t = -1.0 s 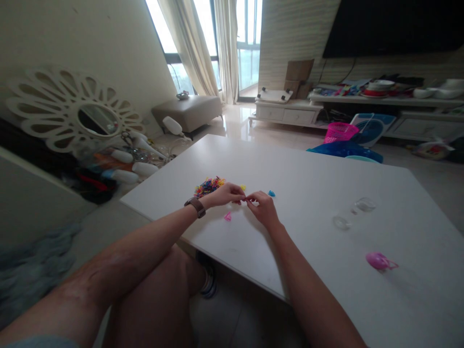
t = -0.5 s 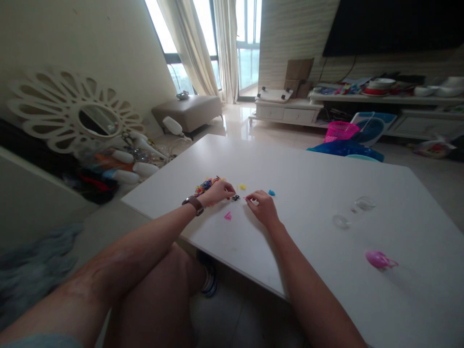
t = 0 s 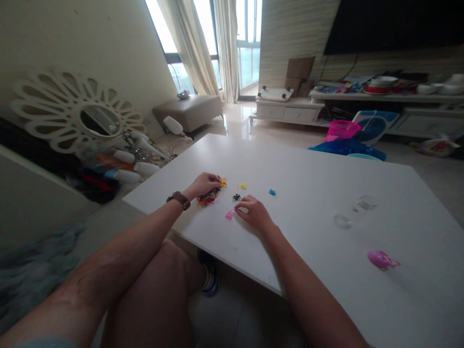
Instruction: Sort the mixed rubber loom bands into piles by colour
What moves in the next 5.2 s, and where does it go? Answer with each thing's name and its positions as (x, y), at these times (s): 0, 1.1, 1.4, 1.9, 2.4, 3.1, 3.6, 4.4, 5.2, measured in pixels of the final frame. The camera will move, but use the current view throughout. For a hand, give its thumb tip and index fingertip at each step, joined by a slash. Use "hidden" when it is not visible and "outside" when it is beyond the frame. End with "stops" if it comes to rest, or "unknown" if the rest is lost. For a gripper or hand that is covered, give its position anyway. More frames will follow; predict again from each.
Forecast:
red loom band: hidden hidden hidden hidden hidden (237, 201) (246, 198) (262, 212) hidden
left hand: (223, 185)/(222, 185) (209, 196)/(207, 195) (211, 193)/(207, 192) (212, 192)/(208, 193) (212, 194)/(211, 192) (237, 202)/(237, 197) (238, 199)/(237, 196) (239, 204)/(239, 199) (245, 197)/(244, 192)
right hand: (236, 210)/(235, 212) (235, 210)/(233, 210) (236, 210)/(234, 211) (237, 210)/(235, 213) (237, 210)/(235, 213) (237, 204)/(237, 206) (248, 198)/(248, 201) (264, 206)/(263, 208) (253, 200)/(253, 201)

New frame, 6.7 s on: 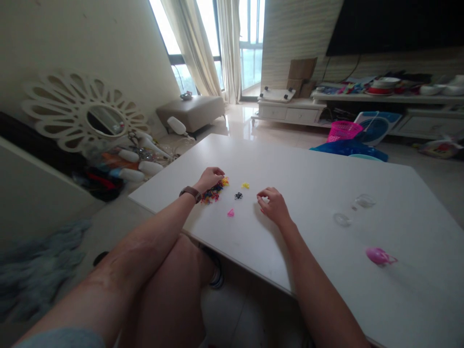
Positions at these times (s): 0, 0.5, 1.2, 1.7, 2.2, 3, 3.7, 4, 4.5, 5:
red loom band: hidden hidden hidden hidden hidden (253, 195) (265, 205) (266, 206) hidden hidden
left hand: (225, 177)/(225, 176) (216, 196)/(217, 195) (217, 188)/(216, 190) (235, 192)/(236, 191) (236, 195)/(235, 193) (251, 200)/(253, 196) (218, 183)/(217, 183) (215, 189)/(217, 188) (213, 199)/(216, 198) (223, 197)/(225, 196)
right hand: (259, 197)/(258, 199) (259, 197)/(257, 200) (259, 198)/(257, 200) (255, 199)/(254, 202) (256, 198)/(254, 201) (258, 197)/(256, 199) (264, 210)/(264, 207) (265, 210)/(263, 212) (264, 202)/(264, 202) (264, 201)/(264, 202)

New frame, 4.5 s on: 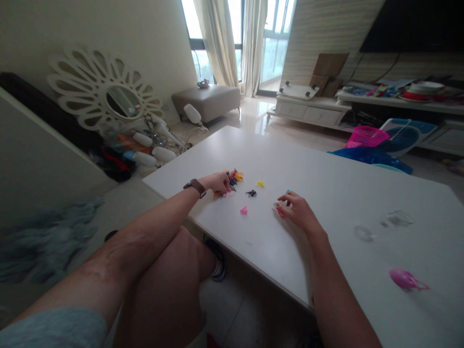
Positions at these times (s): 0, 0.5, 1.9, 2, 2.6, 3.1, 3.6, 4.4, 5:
pink loom band: hidden hidden hidden hidden (235, 195) (255, 204) (249, 210) hidden hidden
left hand: (225, 194)/(227, 192) (236, 193)/(238, 192) (229, 197)/(230, 197) (229, 196)/(230, 197) (233, 196)/(233, 196) (253, 205)/(254, 206) (223, 197)/(225, 195) (220, 193)/(221, 194) (224, 193)/(225, 194)
right hand: (278, 204)/(278, 203) (278, 203)/(277, 204) (278, 203)/(276, 205) (278, 203)/(276, 205) (277, 203)/(275, 205) (259, 206)/(256, 208) (252, 212)/(249, 214) (252, 210)/(249, 208) (252, 210)/(249, 210)

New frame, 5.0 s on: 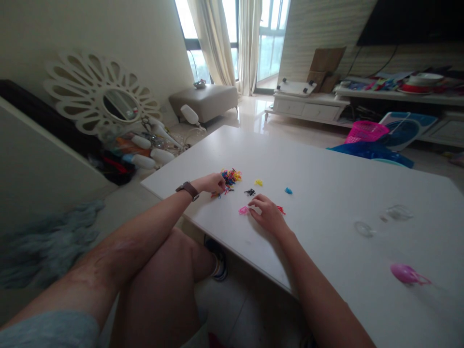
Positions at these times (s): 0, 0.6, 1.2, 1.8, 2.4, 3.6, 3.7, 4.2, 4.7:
left hand: (222, 193)/(224, 194) (237, 191)/(236, 192) (222, 183)/(222, 184) (220, 181)/(221, 181) (250, 198)/(247, 196) (264, 199)/(266, 201) (269, 202)/(271, 204) (266, 194)/(269, 194) (223, 186)/(221, 185)
right hand: (251, 209)/(248, 209) (251, 208)/(249, 207) (252, 208)/(250, 208) (252, 208)/(250, 210) (253, 202)/(252, 198) (287, 205)/(286, 206) stops

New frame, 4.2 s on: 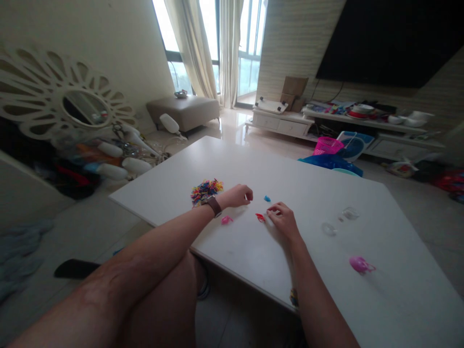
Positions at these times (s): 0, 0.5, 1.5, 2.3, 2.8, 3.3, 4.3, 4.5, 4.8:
left hand: (248, 203)/(251, 202) (206, 197)/(204, 196) (205, 202)/(205, 202) (217, 192)/(216, 194) (245, 208)/(245, 208) (251, 207)/(249, 206) stops
right hand: (268, 211)/(267, 212) (268, 210)/(266, 212) (268, 209)/(268, 213) (266, 208)/(266, 210) (246, 211)/(247, 209) (252, 208)/(250, 207) (253, 207)/(252, 208) (253, 208)/(251, 209) (260, 206)/(259, 207)

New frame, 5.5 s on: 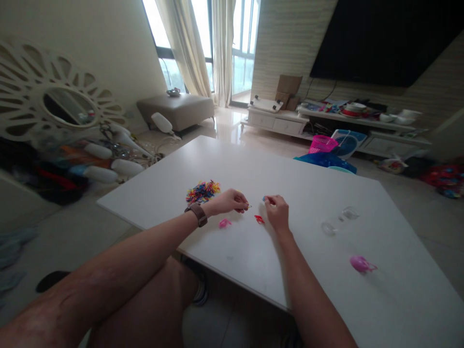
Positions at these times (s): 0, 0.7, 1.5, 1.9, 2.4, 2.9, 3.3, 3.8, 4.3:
yellow loom band: (249, 206) (234, 191) hidden hidden hidden hidden hidden hidden hidden
black loom band: (265, 200) (251, 202) (233, 198) (231, 199) (231, 201) hidden hidden hidden hidden
left hand: (252, 207)/(248, 208) (239, 190)/(235, 190) (236, 197)/(233, 199) (235, 196)/(232, 198) (231, 201)/(230, 202) (231, 202)/(230, 204) (225, 194)/(225, 195) (226, 201)/(226, 202) (229, 206)/(230, 207)
right hand: (266, 198)/(263, 199) (255, 206)/(253, 207) (236, 199)/(237, 194) (242, 200)/(240, 202) (242, 192)/(240, 193) (234, 199)/(234, 201) (230, 215)/(229, 215) (231, 206)/(231, 203) (232, 204)/(228, 205)

